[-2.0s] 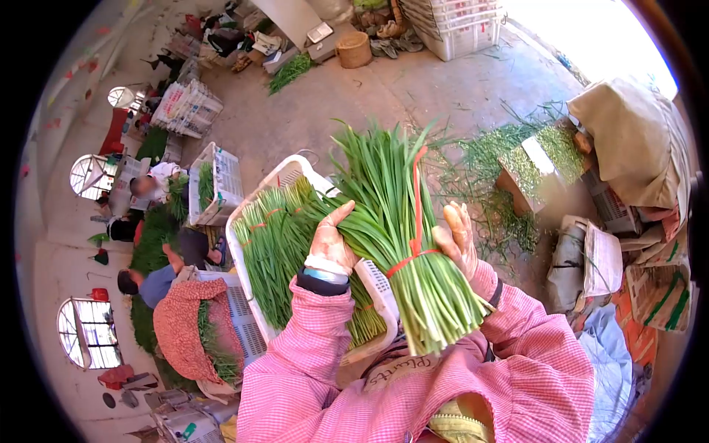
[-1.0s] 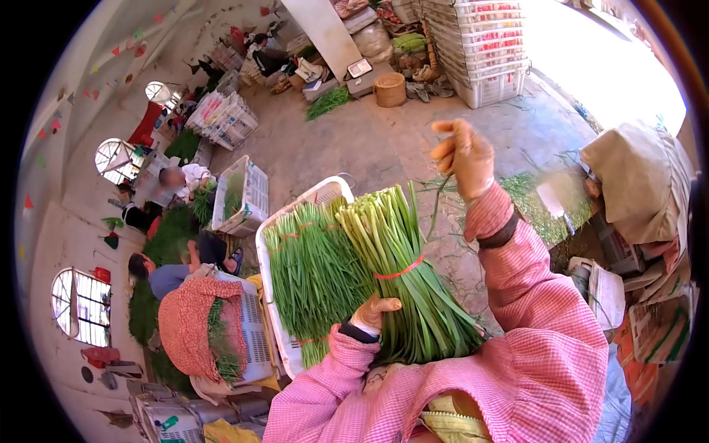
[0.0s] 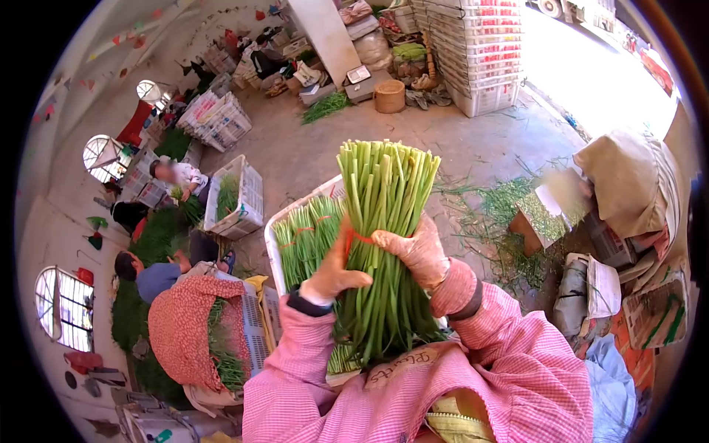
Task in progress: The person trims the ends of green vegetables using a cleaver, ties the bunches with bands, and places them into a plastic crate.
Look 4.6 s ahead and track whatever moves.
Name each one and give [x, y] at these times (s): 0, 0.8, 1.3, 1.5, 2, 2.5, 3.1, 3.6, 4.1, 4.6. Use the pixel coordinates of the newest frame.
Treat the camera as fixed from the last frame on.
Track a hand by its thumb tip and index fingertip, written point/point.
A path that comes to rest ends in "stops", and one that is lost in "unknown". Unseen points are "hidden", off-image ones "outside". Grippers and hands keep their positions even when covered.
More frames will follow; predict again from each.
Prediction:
bunch of green chives with red band: [385, 255] [364, 340] [368, 334] [368, 334] [371, 333] [374, 342] [376, 273] [366, 223] [355, 246] [337, 245]
left hand: [370, 283]/[352, 211] [353, 356]/[360, 331] [358, 350]/[365, 325] [356, 350]/[363, 326] [356, 347]/[366, 324] [354, 369]/[368, 334] [392, 290]/[356, 253] [294, 254]/[288, 249] [369, 283]/[329, 273] [324, 286]/[311, 264]
right hand: [376, 234]/[385, 197] [411, 262]/[409, 244] [411, 265]/[410, 263] [469, 214]/[467, 206] [418, 288]/[419, 297] [555, 200]/[555, 211] [370, 272]/[380, 252] [353, 199]/[357, 199] [336, 228]/[354, 221] [327, 214]/[338, 185]

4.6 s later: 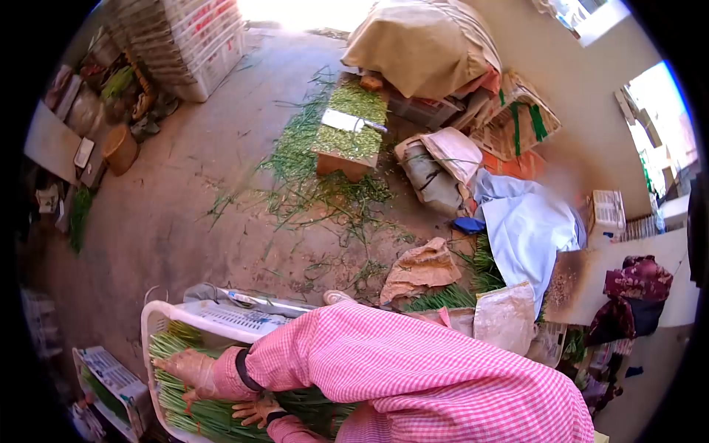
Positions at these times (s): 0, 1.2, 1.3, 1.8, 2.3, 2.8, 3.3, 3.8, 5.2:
large white cloth: [530, 233] [530, 233] [530, 233] [530, 233] [530, 233] [536, 237] [534, 216] [526, 200] [517, 187]
beige woven sack: [504, 318] [504, 318] [504, 318] [504, 318] [502, 334] [458, 364] stops
left hand: [255, 404]/[228, 410] [335, 282]/[312, 277] [329, 265]/[307, 259] [350, 163]/[338, 159] [428, 172]/[418, 170] [527, 243]/[518, 254] [554, 189]/[549, 194] [553, 178]/[550, 175] [505, 181]/[491, 164]
right hand: [192, 399]/[159, 359] [475, 310]/[471, 316] [471, 313]/[467, 318] [442, 308]/[439, 315] [535, 274]/[542, 284] [533, 240]/[528, 243] [519, 272]/[518, 275] [514, 225]/[511, 225] [513, 232]/[515, 212]

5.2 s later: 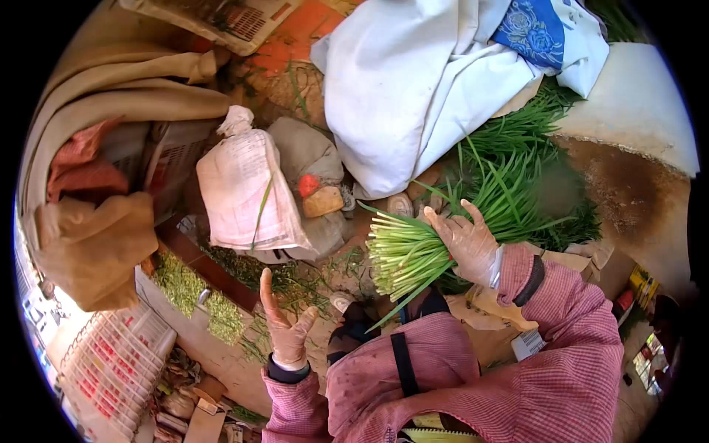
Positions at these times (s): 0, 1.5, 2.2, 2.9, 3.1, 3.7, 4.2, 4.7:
bunch of green chives with red band: [471, 227] outside outside [223, 344] stops
metal cleaver: [203, 299] [203, 299] [203, 299] [208, 309] [207, 314] [206, 317] [208, 316] [215, 308]
left hand: [322, 314]/[269, 270] outside outside [216, 319]/[206, 326] [221, 314]/[208, 322] [220, 314]/[214, 317] stops

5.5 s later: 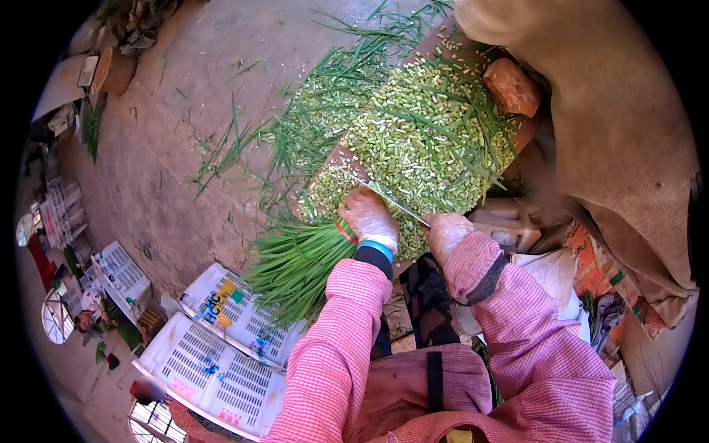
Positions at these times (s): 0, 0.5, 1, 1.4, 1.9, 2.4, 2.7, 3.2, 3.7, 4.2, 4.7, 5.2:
bunch of green chives with red band: [326, 246] [328, 246] [317, 272] [269, 408] outside outside outside outside outside outside outside outside
left hand: [379, 212]/[360, 193] [380, 215]/[362, 194] [321, 261]/[287, 230] outside outside/[237, 431] outside outside outside outside outside outside outside
right hand: [422, 228]/[426, 224] [415, 228]/[419, 223] [457, 231]/[465, 207] [298, 415]/[300, 434] outside outside outside outside outside outside outside outside

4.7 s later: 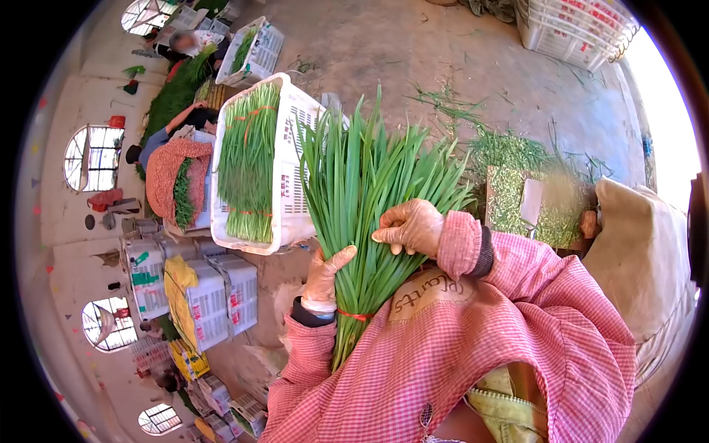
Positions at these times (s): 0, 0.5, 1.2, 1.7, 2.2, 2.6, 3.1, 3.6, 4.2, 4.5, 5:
bunch of green chives with red band: [363, 249] [359, 249] [361, 250] [362, 248] [352, 250] [369, 186] [334, 244] [335, 268] [339, 274] stops
left hand: [352, 250]/[350, 230] [343, 244]/[344, 231] [342, 245]/[342, 229] [344, 244]/[346, 229] [331, 245]/[338, 236] [317, 218]/[304, 208] [311, 237]/[322, 225] [316, 261]/[329, 248] [310, 270]/[314, 257] [313, 273]/[314, 256] [314, 270]/[316, 250]
right hand: [377, 236]/[382, 236] [462, 152]/[465, 126] [445, 221]/[440, 204] [394, 254]/[398, 267] [446, 152]/[428, 140] [374, 229]/[361, 221] [393, 250]/[392, 243] [359, 260]/[362, 253] [412, 210]/[412, 215] [529, 133]/[530, 135] [371, 298]/[360, 236]

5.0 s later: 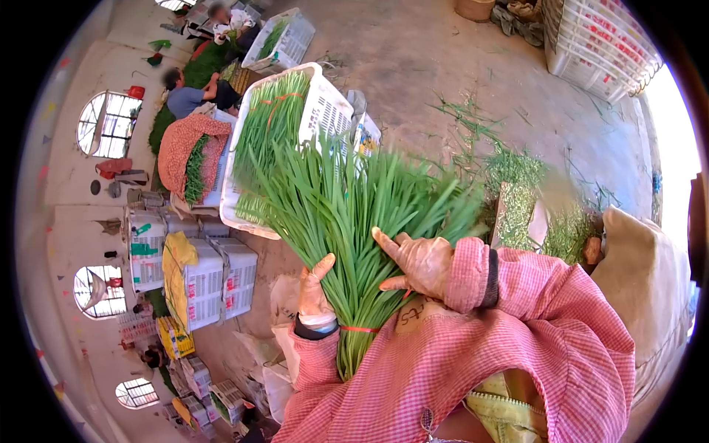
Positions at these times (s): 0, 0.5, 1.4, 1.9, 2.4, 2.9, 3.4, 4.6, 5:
bunch of green chives with red band: [357, 266] [364, 264] [358, 232] [324, 214] [269, 181] [260, 173] [269, 160] [299, 155] [264, 116]
left hand: [330, 256]/[334, 237] [342, 264]/[341, 237] [345, 213]/[360, 232] [300, 236]/[300, 187] [267, 186]/[272, 170] [256, 177]/[266, 164] [266, 165]/[269, 153] [284, 160]/[308, 166] [309, 104]/[316, 98]
right hand: [385, 291]/[381, 227] [423, 186]/[410, 165] [366, 277]/[327, 280] [309, 198]/[294, 170] [235, 121]/[232, 99] [254, 84]/[257, 67] [260, 86]/[266, 84] [291, 141]/[306, 134] [257, 104]/[282, 93]

